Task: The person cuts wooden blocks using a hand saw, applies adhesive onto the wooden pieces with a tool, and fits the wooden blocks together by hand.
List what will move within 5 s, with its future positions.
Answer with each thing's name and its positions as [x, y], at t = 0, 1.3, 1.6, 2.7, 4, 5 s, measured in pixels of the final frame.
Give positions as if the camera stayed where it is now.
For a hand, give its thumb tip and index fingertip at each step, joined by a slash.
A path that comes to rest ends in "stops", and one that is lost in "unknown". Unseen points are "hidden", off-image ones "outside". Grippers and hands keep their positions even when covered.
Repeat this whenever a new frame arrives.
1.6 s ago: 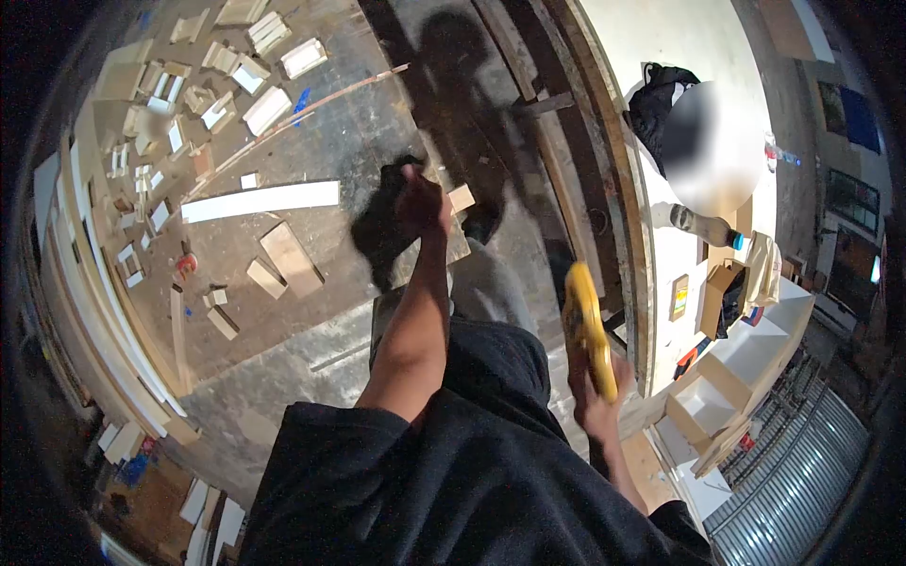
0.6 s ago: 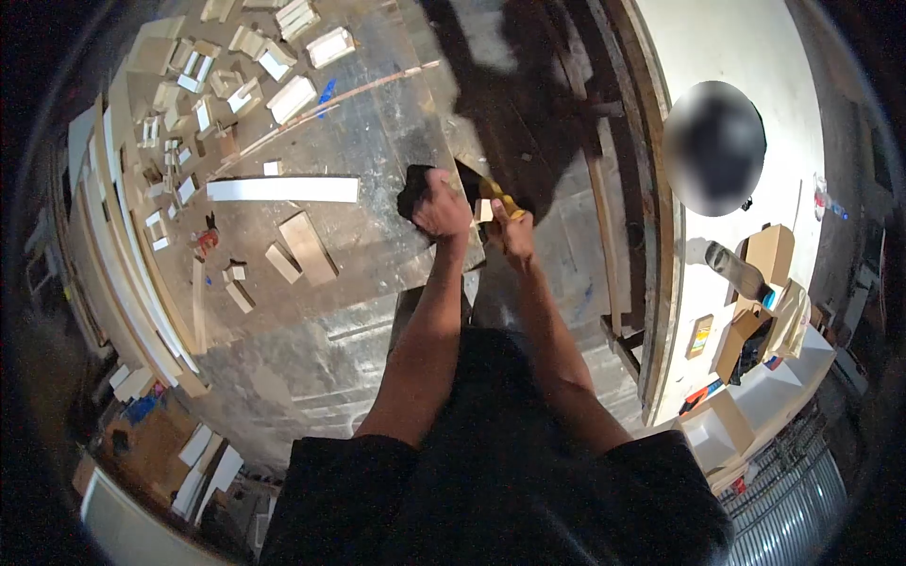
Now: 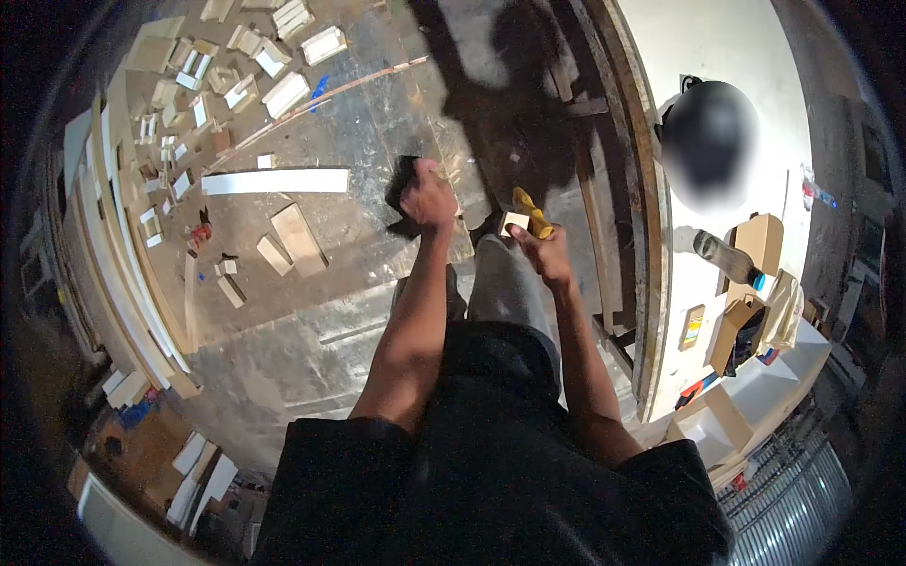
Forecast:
hand saw with yellow handle: [527, 208] [497, 319] [499, 307] [504, 274] [485, 228] [497, 261]
small square wooden block: [515, 224] [443, 292] [405, 242] [364, 226] stops
small square wooden block: [440, 175] [425, 323] [380, 273] [454, 206] [461, 224] [455, 207]
left hand: [431, 176]/[430, 164] [431, 322]/[438, 308] [383, 278]/[378, 266] [451, 219]/[451, 199] [451, 225]/[462, 209] [452, 215]/[449, 208]
right hand: [514, 228]/[519, 233] [519, 306]/[496, 317] [507, 306]/[495, 318] [504, 305]/[506, 312] [492, 258]/[498, 265] [499, 296]/[501, 302]

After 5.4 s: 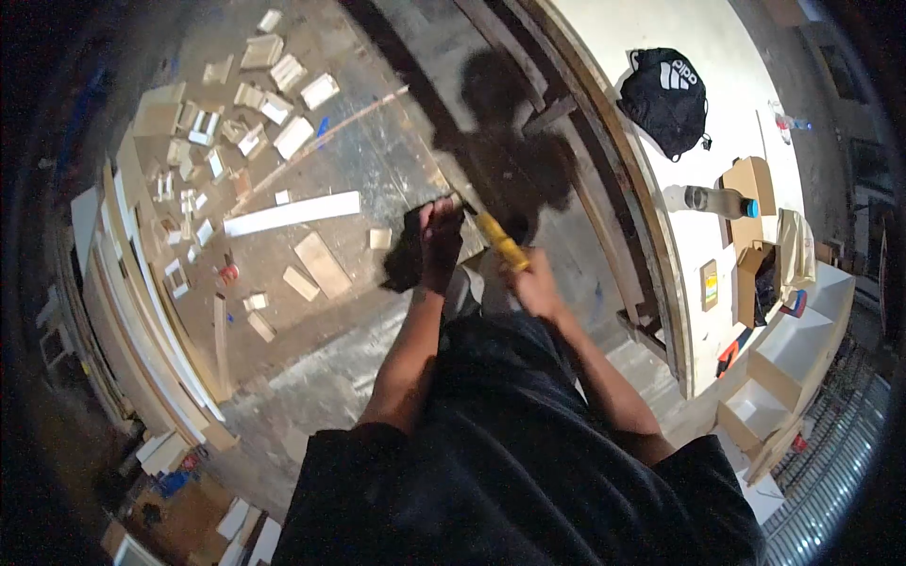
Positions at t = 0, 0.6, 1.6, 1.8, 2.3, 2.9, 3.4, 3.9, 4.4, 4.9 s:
hand saw with yellow handle: [490, 231] [533, 223] [490, 225] [493, 227] [524, 227] [500, 224] [485, 249] [425, 270] [395, 248] [377, 238]
small square wooden block: [379, 239] [379, 239] [379, 239] [379, 239] [379, 239] hidden hidden hidden [273, 316] [255, 340]
small square wooden block: [453, 202] [445, 205] [461, 277] [463, 282] [386, 271] [377, 251] [378, 251] [365, 259] [268, 326] [248, 343]
left hand: [457, 216]/[455, 203] [441, 205]/[435, 194] [462, 263]/[459, 279] [459, 270]/[458, 281] [393, 281]/[384, 257] [375, 260]/[377, 239] [379, 264]/[371, 243] [357, 270]/[355, 250] [277, 335]/[268, 316] [253, 355]/[251, 338]
right hand: [501, 260]/[503, 263] [541, 238]/[539, 247] [479, 268]/[483, 265] [476, 269]/[482, 273] [500, 252]/[505, 258] [486, 265]/[498, 269] [498, 317]/[495, 293] [427, 331]/[435, 332] [381, 317]/[390, 315] [358, 309]/[370, 299]

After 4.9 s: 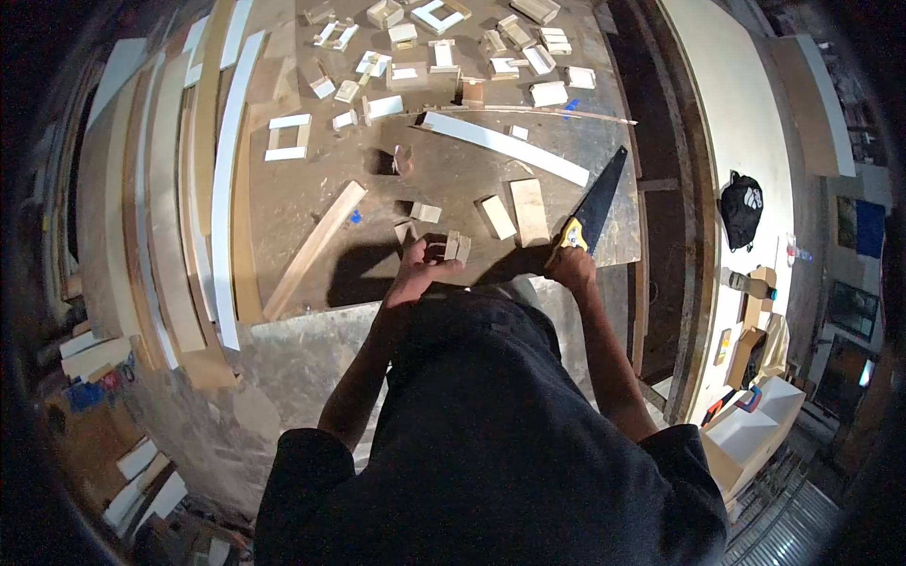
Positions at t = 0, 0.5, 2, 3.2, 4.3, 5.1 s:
small square wooden block: [463, 249] [477, 249] [502, 242] [479, 244] stops
small square wooden block: [452, 248] [465, 252] [480, 254] [311, 243] [377, 186] [385, 184]
left hand: [461, 264]/[454, 245] [475, 276]/[467, 251] [503, 261]/[501, 203] [313, 265]/[307, 225] [386, 197]/[383, 167] [391, 201]/[387, 176]
right hand: [549, 267]/[564, 262] [489, 269]/[490, 245] [531, 215]/[500, 224] [401, 152]/[410, 155] [410, 164]/[414, 156] [410, 157]/[413, 153]

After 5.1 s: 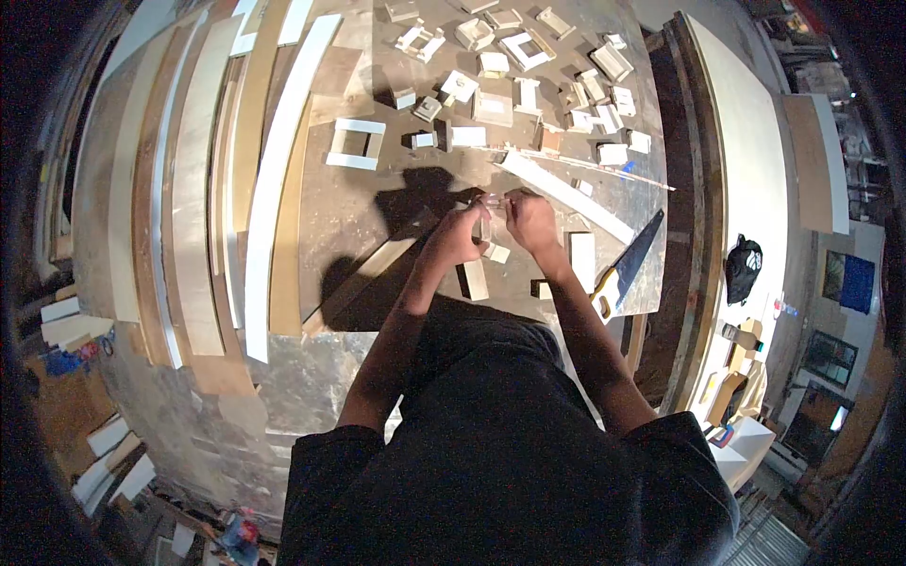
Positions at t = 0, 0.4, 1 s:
small square wooden block: [481, 226] [480, 227] [516, 288]
thin glue applicator stick: [500, 204] [522, 197] [601, 311]
left hand: [485, 245]/[485, 219] [486, 241]/[486, 213] [518, 324]/[504, 251]
right hand: [507, 204]/[510, 200] [539, 198]/[536, 197] [623, 333]/[640, 341]

